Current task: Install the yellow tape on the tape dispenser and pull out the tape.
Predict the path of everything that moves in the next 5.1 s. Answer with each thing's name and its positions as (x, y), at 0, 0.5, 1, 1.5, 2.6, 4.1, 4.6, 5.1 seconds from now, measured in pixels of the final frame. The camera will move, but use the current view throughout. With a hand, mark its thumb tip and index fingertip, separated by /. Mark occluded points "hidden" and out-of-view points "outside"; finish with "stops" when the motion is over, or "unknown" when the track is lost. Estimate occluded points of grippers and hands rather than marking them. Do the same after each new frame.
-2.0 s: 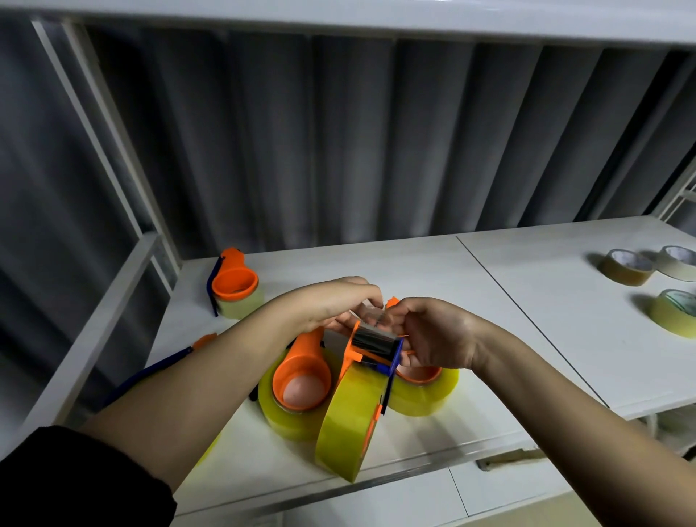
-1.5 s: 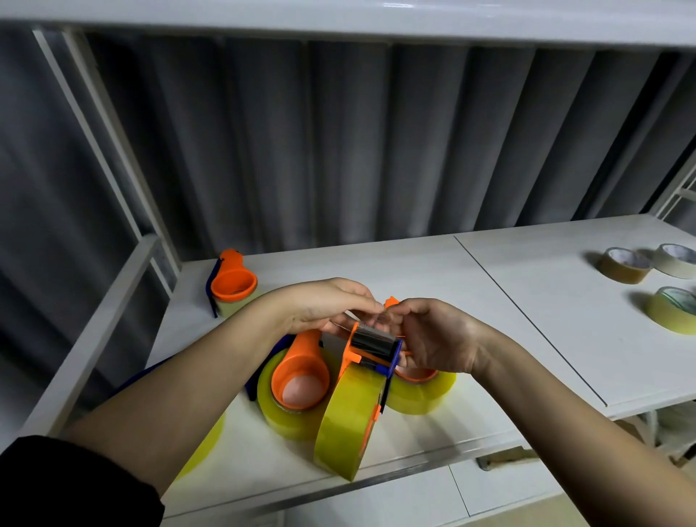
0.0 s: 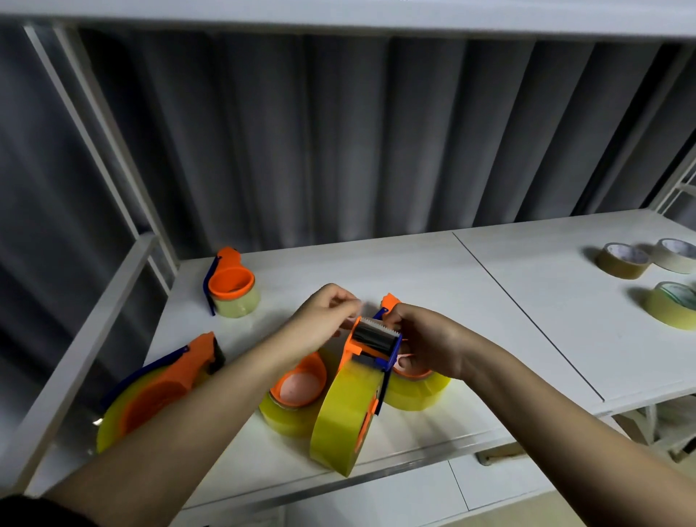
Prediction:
orange and blue tape dispenser with yellow tape: (352, 400) (351, 402) (349, 384) (327, 350) (344, 330) (336, 249) (353, 267) (353, 266)
left hand: (360, 300)/(361, 303) (360, 373)/(340, 347) (344, 340)/(329, 313) (322, 306)/(309, 286) (350, 282)/(336, 278) (345, 276)/(344, 257) unknown
right hand: (385, 328)/(390, 328) (382, 326)/(381, 322) (381, 295)/(367, 287) (396, 259)/(355, 253) (387, 253)/(375, 244) (351, 249)/(362, 259) (362, 272)/(372, 284) (368, 275)/(374, 289)

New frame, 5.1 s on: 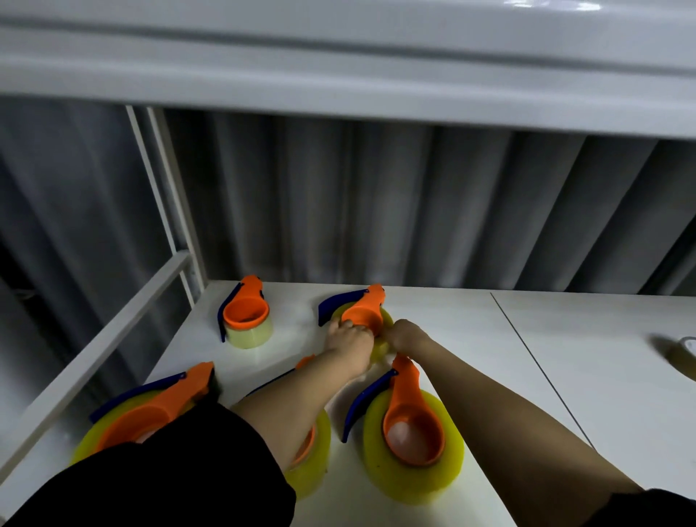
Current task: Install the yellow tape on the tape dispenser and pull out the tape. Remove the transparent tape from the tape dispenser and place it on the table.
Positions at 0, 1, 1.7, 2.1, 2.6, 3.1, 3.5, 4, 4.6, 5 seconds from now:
orange and blue tape dispenser: (246, 308) (239, 298) (257, 296) (286, 283) (284, 266) (264, 301) (260, 292) (241, 302) (252, 327) (256, 327)
pale transparent tape roll: (249, 334) (262, 322) (279, 297) (278, 320) (295, 312) (296, 314) (301, 316) (329, 288) (299, 302) (305, 306)
left hand: (368, 336)/(371, 309) (250, 314)/(249, 310) (262, 299)/(271, 276) (246, 271)/(277, 281) (258, 276)/(291, 276) (242, 272)/(266, 275) (252, 278)/(260, 267) (228, 266)/(244, 280) (257, 315)/(257, 325) (254, 309)/(251, 321)
right hand: (385, 328)/(389, 344) (284, 321)/(297, 315) (263, 327)/(298, 270) (258, 354)/(301, 275) (272, 319)/(311, 272) (273, 333)/(315, 265) (280, 304)/(302, 282) (318, 281)/(341, 252) (285, 291)/(308, 273) (292, 295)/(315, 278)

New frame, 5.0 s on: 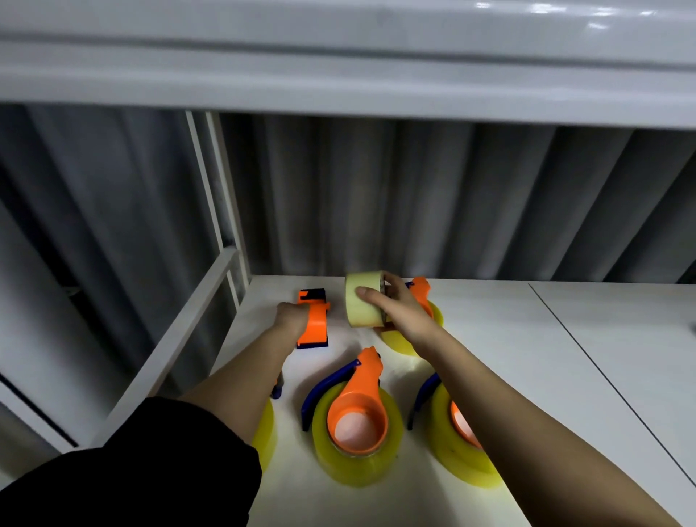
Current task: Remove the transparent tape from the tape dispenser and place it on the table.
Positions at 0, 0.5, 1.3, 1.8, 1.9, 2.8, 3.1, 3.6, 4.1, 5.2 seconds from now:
pale transparent tape roll: (365, 299) (375, 300) (563, 319) (630, 328) (638, 325) outside outside outside outside outside
left hand: (310, 302)/(308, 314) (338, 290)/(331, 261) (516, 324)/(495, 287) (578, 328)/(558, 289) (591, 324)/(570, 289) outside outside outside outside outside
right hand: (359, 288)/(374, 271) (355, 297)/(389, 272) (568, 327)/(584, 283) (635, 339)/(653, 296) (645, 337)/(662, 295) outside outside outside outside outside

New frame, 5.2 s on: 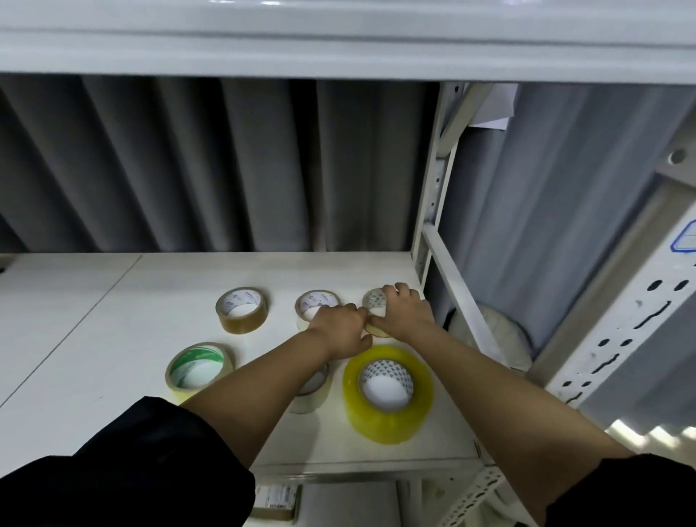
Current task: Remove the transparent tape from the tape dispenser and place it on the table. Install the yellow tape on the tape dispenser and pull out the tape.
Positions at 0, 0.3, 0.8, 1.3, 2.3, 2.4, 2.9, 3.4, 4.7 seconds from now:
large yellow tape roll: (387, 392) (387, 394) (386, 373) (380, 325) (292, 289) (262, 290) (171, 287) (76, 282) outside
left hand: (372, 330)/(362, 313) (385, 362)/(372, 341) (372, 344)/(368, 323) (359, 299)/(349, 280) (300, 310)/(292, 283) (276, 307)/(268, 284) (156, 304)/(168, 285) (39, 291)/(36, 277) outside
right hand: (366, 314)/(386, 284) (392, 316)/(404, 295) (431, 294)/(425, 307) (410, 294)/(389, 296) (292, 284)/(293, 279) (266, 285)/(271, 280) (175, 269)/(191, 267) (82, 268)/(103, 266) outside

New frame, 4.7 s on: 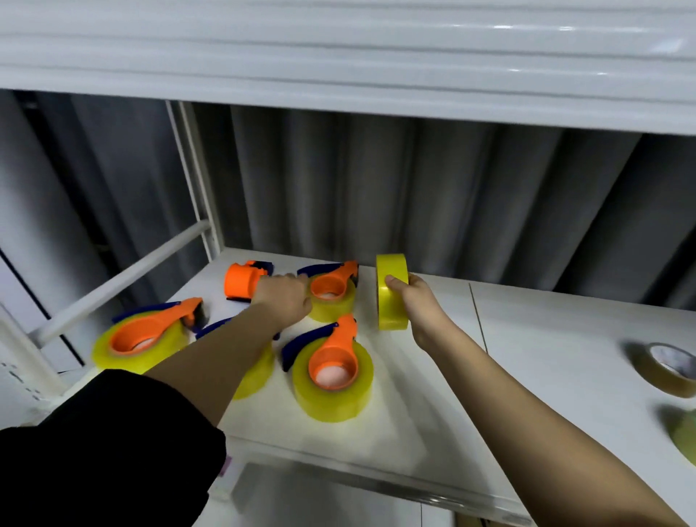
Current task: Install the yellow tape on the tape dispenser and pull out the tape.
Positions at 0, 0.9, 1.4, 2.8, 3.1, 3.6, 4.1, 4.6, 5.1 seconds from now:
orange and blue tape dispenser: (246, 280) (251, 283) (259, 275) (233, 257) (233, 260) (237, 246) (236, 256) (231, 233) (235, 239)
large yellow tape roll: (391, 291) (275, 269) (272, 259) (234, 260) (224, 263) (229, 256) (211, 268) (187, 263) (190, 271)
left hand: (308, 291)/(299, 282) (235, 272)/(228, 281) (232, 255)/(238, 255) (203, 242)/(211, 240) (209, 240)/(228, 239) (222, 238)/(230, 232) (218, 244)/(240, 256) (180, 246)/(192, 260) (177, 252)/(202, 270)
right hand: (388, 275)/(387, 274) (271, 255)/(277, 254) (270, 231)/(286, 245) (233, 235)/(241, 239) (226, 243)/(222, 247) (215, 248)/(247, 232) (205, 253)/(243, 246) (180, 253)/(217, 230) (190, 256)/(203, 238)

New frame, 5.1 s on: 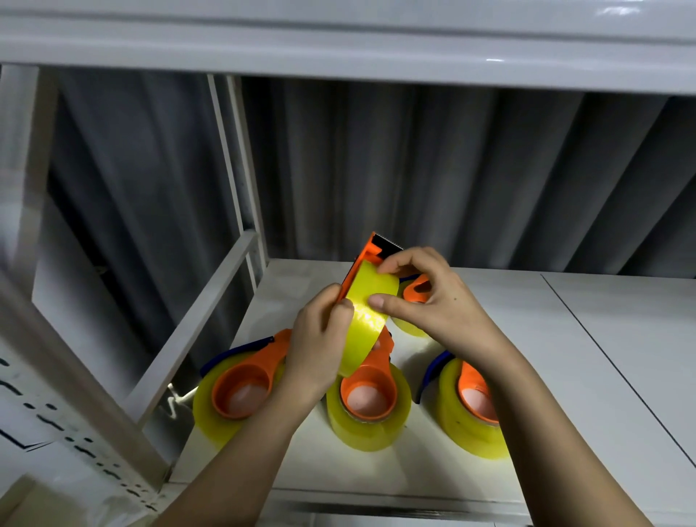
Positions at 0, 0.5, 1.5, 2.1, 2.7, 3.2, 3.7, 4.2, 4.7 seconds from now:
orange and blue tape dispenser: (364, 261) (359, 260) (386, 263) (397, 280) (398, 291) (393, 287) (401, 283) (400, 287) (405, 292)
large yellow tape roll: (364, 315) (364, 313) (372, 316) (361, 332) (345, 333) (338, 331) (348, 329) (354, 333) (354, 340)
left hand: (353, 293)/(356, 307) (356, 288)/(357, 309) (376, 279)/(370, 305) (351, 309)/(361, 325) (318, 290)/(333, 290) (299, 293)/(330, 291) (320, 293)/(328, 287) (331, 291)/(337, 285) (338, 309)/(347, 293)
right hand: (369, 297)/(378, 271) (382, 280)/(385, 285) (422, 226)/(427, 230) (435, 219)/(431, 207) (431, 227)/(409, 257) (451, 237)/(412, 251) (445, 224)/(452, 201) (453, 233)/(446, 237) (464, 245)/(432, 266)

